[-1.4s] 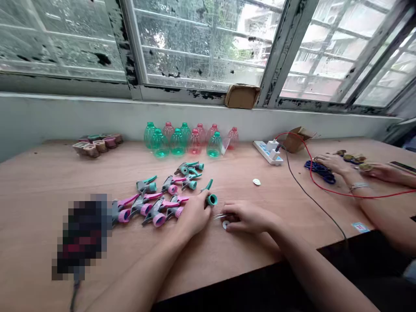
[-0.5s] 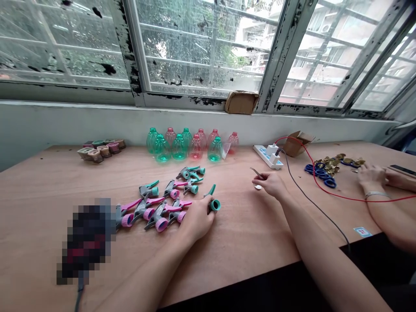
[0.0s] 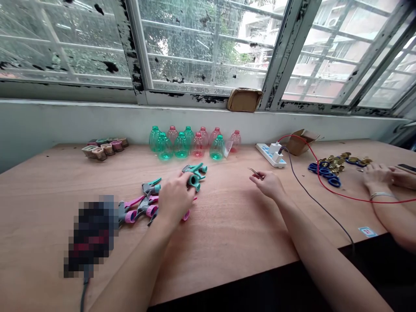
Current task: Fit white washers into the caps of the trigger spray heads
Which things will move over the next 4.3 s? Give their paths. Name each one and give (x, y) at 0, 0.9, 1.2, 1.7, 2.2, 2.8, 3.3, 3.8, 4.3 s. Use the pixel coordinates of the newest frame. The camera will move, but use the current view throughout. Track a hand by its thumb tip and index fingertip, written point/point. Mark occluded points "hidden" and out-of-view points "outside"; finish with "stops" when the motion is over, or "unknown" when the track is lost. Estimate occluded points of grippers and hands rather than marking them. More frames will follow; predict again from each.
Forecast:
metal tweezers: (255, 172) (217, 186) (216, 186) (223, 178) (222, 178) (228, 174) (220, 196) (219, 200) (220, 203)
green trigger spray head: (190, 179) hidden hidden (168, 188) stops
pink trigger spray head: (176, 188) (178, 190) (180, 180) (214, 194) (214, 200) (209, 196) (208, 197) (209, 199) (211, 202)
white washer: hidden hidden hidden (214, 195) (214, 202) (211, 197) (210, 198) (211, 200) (213, 204)
left hand: (192, 186)/(195, 179) (172, 192)/(183, 187) (180, 184)/(183, 178) (217, 200)/(215, 191) (217, 206)/(222, 199) (210, 203)/(215, 195) (208, 204)/(213, 197) (207, 204)/(216, 201) (210, 208)/(218, 205)
right hand: (252, 177)/(252, 179) (219, 190)/(216, 193) (219, 190)/(216, 193) (224, 182)/(221, 185) (224, 182)/(221, 184) (228, 178)/(225, 181) (226, 197)/(230, 202) (227, 200)/(229, 205) (226, 203)/(233, 209)

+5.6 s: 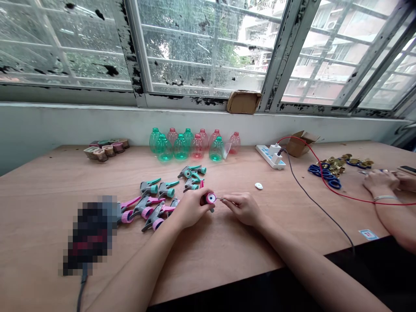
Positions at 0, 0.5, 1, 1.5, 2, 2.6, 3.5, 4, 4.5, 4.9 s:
metal tweezers: (220, 199) (219, 200) (255, 182) (254, 177) (222, 189) (222, 188) (225, 182) (225, 184) stops
pink trigger spray head: (209, 198) (210, 198) (209, 204) (186, 186) (174, 190) (159, 194) stops
green trigger spray head: (192, 185) (192, 185) (192, 185) (192, 185) (192, 185) (191, 190) (211, 202) (209, 199) (206, 199) (205, 203)
white washer: (211, 198) (212, 199) (251, 182) (257, 184) hidden hidden hidden hidden hidden hidden
left hand: (213, 205)/(216, 198) (214, 207)/(218, 199) (208, 211)/(215, 204) (189, 193)/(190, 190) (175, 189)/(173, 189) (188, 194)/(197, 189) (209, 209)/(214, 203) (207, 206)/(210, 200) (208, 205)/(208, 200) (208, 208)/(208, 207)
right hand: (224, 201)/(217, 200) (221, 203)/(214, 203) (256, 185)/(256, 190) (255, 180)/(257, 185) (224, 192)/(221, 193) (223, 191)/(221, 192) (228, 186)/(224, 188) (227, 187)/(224, 190) (228, 188)/(225, 191) (229, 189)/(229, 196)

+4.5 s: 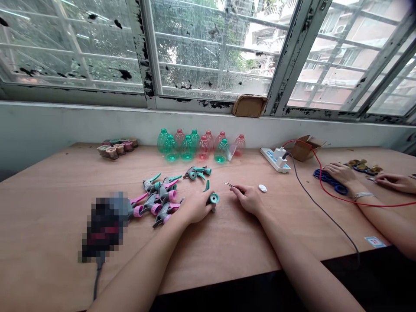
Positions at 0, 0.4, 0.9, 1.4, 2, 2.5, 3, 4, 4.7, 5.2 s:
metal tweezers: (230, 185) (230, 186) (224, 200) (224, 202) (224, 203) (224, 202) (225, 204) (226, 208) (226, 209) (226, 204)
green trigger spray head: (213, 198) (213, 201) (214, 200) (215, 201) (214, 201) (215, 201) (216, 202) (217, 206) (216, 205) (216, 202)
white washer: (214, 198) (214, 201) (215, 201) (216, 203) (215, 202) (216, 202) (217, 204) (218, 208) (218, 207) (217, 204)
left hand: (213, 204)/(213, 199) (213, 208)/(213, 207) (213, 208)/(214, 207) (213, 207)/(215, 208) (212, 206)/(214, 209) (214, 208)/(214, 209) (214, 209)/(217, 212) (214, 211)/(220, 214) (214, 210)/(218, 213) (215, 209)/(215, 211)
right hand: (233, 188)/(230, 192) (235, 189)/(234, 197) (229, 201)/(235, 208) (228, 201)/(236, 206) (228, 204)/(235, 210) (235, 204)/(235, 210) (230, 202)/(238, 210) (230, 209)/(237, 215) (229, 211)/(224, 212) (230, 205)/(228, 205)

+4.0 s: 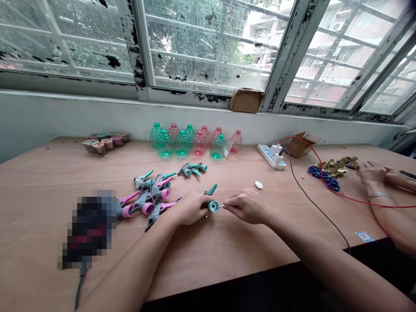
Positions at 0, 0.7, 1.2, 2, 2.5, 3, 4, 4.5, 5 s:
metal tweezers: (222, 206) (221, 207) (221, 202) (222, 203) (221, 204) (219, 204) (232, 186) (260, 173) (247, 180)
green trigger spray head: (212, 205) (212, 203) (211, 201) (212, 202) (210, 201) (210, 202) (184, 189) stops
white washer: (213, 206) (213, 205) (213, 202) (214, 204) (213, 203) (257, 251) (253, 225) (251, 214) (251, 199)
left hand: (209, 210)/(215, 213) (209, 209)/(213, 212) (210, 207)/(210, 210) (209, 207)/(213, 209) (207, 207)/(211, 210) (208, 207)/(212, 209) outside (257, 214)/(266, 214) (215, 173)/(220, 170)
right hand: (226, 207)/(232, 213) (224, 209)/(219, 211) (226, 203)/(223, 203) (227, 205)/(233, 212) (224, 205)/(230, 212) (220, 204)/(220, 210) (234, 189)/(232, 193) (260, 174)/(254, 178) (246, 183)/(244, 185)

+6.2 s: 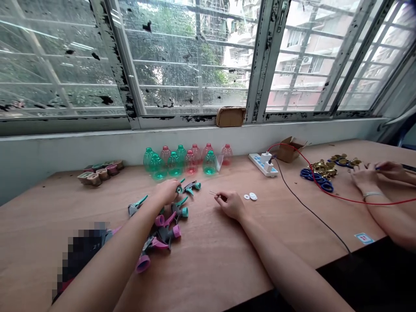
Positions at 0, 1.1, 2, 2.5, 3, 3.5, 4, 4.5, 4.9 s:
metal tweezers: (215, 194) (219, 189) (220, 211) (220, 216) (222, 217) (220, 211) (221, 217) (223, 219) (224, 221)
green trigger spray head: (179, 189) (208, 209) (209, 214) (212, 216) (212, 216) (211, 216) (212, 221) stops
white washer: hidden (208, 211) (210, 215) (213, 217) (213, 218) (212, 217) (214, 223) stops
left hand: (178, 193)/(181, 190) (211, 217)/(214, 209) (213, 221)/(216, 214) (213, 223)/(220, 213) (212, 223)/(221, 215) (211, 222)/(219, 211) (210, 228)/(223, 217) (213, 230)/(224, 223) (213, 229)/(224, 218)
right hand: (216, 197)/(216, 201) (219, 193)/(218, 191) (222, 209)/(219, 210) (224, 214)/(228, 218) (223, 217)/(221, 219) (224, 214)/(222, 215) (224, 218)/(231, 224) (226, 221)/(223, 223) (226, 223)/(221, 223)

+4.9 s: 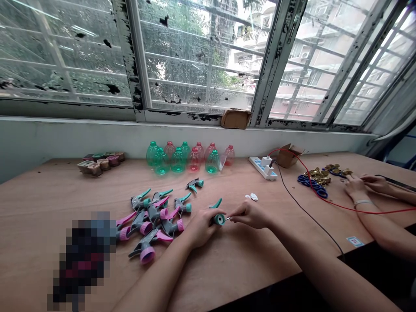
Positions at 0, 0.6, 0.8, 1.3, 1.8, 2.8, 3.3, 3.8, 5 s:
metal tweezers: (228, 218) (227, 214) (224, 213) (224, 210) (229, 205) (215, 181) (205, 186) (228, 187) (215, 203)
green trigger spray head: (219, 218) (218, 217) (216, 215) (216, 213) (215, 214) (202, 199) (182, 206) stops
green trigger spray head: (194, 185) (194, 185) (194, 185) (194, 185) (194, 185) (194, 185) (199, 185) (223, 195) (210, 213)
white washer: (220, 220) (220, 217) (218, 216) (218, 212) (225, 204) (250, 200) stops
left hand: (217, 225)/(228, 215) (219, 225)/(229, 211) (220, 223)/(228, 209) (219, 221)/(224, 205) (218, 222)/(219, 196) (207, 207)/(210, 197) (180, 195)/(178, 189) (213, 209)/(210, 193) (215, 217)/(216, 213)
right hand: (231, 220)/(225, 220) (228, 216)/(224, 219) (226, 217)/(221, 217) (225, 212)/(219, 211) (231, 208)/(228, 206) (214, 186)/(212, 186) (203, 186)/(206, 184) (224, 192)/(223, 200) (218, 204)/(213, 203)

